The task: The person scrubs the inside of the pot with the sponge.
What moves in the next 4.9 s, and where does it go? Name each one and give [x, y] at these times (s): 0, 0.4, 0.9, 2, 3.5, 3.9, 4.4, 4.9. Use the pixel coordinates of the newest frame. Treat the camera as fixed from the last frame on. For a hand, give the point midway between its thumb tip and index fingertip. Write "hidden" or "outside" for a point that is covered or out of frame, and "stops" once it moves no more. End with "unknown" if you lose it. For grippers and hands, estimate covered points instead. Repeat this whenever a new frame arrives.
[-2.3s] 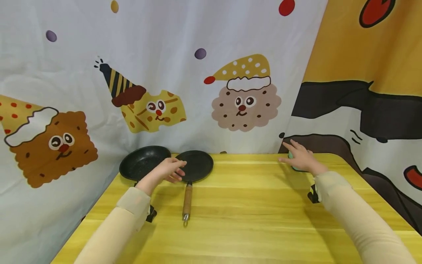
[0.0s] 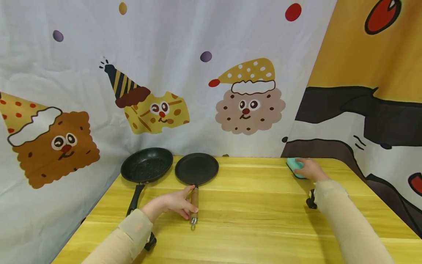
small flat black pan with wooden handle: [197, 171] [204, 171] [211, 171] [235, 173] stops
mint green sponge: [296, 167] [295, 167] [291, 165] [275, 164] [254, 175] [250, 176] [246, 176] [242, 178]
left hand: [197, 198] [203, 199] [211, 199] [237, 202] [244, 203] stops
right hand: [297, 166] [294, 167] [289, 164] [271, 165] [251, 179] [247, 182] [243, 182] [239, 182]

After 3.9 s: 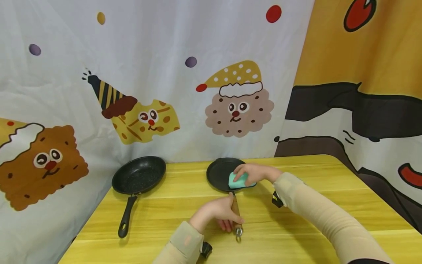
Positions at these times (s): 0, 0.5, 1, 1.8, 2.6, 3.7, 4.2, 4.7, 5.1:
mint green sponge: [241, 180] [237, 181] [233, 182] [225, 181] [220, 179] [217, 172] [217, 172] [219, 169] [222, 166]
right hand: [241, 184] [237, 185] [233, 186] [222, 185] [216, 182] [213, 175] [213, 175] [215, 171] [219, 168]

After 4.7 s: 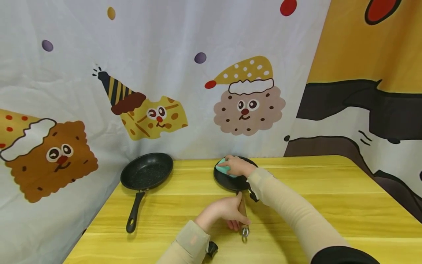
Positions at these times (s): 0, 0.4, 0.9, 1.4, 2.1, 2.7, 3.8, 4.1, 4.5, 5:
mint green sponge: [226, 168] [230, 165] [238, 164] [246, 166] [254, 170] [257, 174] [256, 179] [255, 178] [254, 180] [252, 184]
right hand: [223, 169] [226, 167] [234, 165] [242, 166] [248, 168] [250, 173] [249, 178] [248, 179] [248, 182] [244, 187]

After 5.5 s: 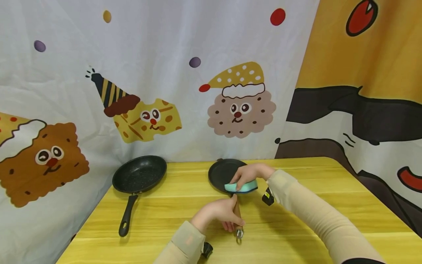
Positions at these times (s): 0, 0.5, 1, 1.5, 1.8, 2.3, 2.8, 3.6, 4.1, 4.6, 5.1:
mint green sponge: [241, 187] [236, 186] [230, 185] [225, 183] [223, 182] [222, 180] [221, 180] [219, 170] [222, 166] [227, 167] [234, 168]
right hand: [234, 189] [228, 188] [223, 186] [219, 184] [219, 184] [216, 182] [216, 183] [215, 173] [218, 168] [224, 167] [230, 167]

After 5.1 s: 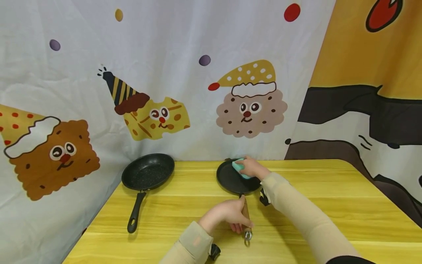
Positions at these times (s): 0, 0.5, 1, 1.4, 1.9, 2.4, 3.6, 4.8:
mint green sponge: [242, 168] [245, 170] [244, 173] [245, 176] [244, 179] [243, 180] [237, 180] [227, 181]
right hand: [238, 167] [241, 169] [242, 173] [243, 176] [241, 179] [241, 180] [235, 181] [223, 182]

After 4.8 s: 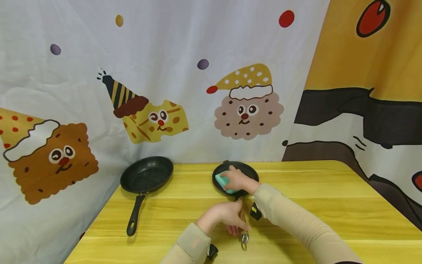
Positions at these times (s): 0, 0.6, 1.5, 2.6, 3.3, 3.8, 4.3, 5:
mint green sponge: [226, 183] [223, 178] [228, 172] [247, 173] [244, 180] [239, 182] [233, 181] [225, 179]
right hand: [222, 183] [219, 180] [225, 170] [243, 172] [240, 178] [237, 182] [230, 184] [221, 181]

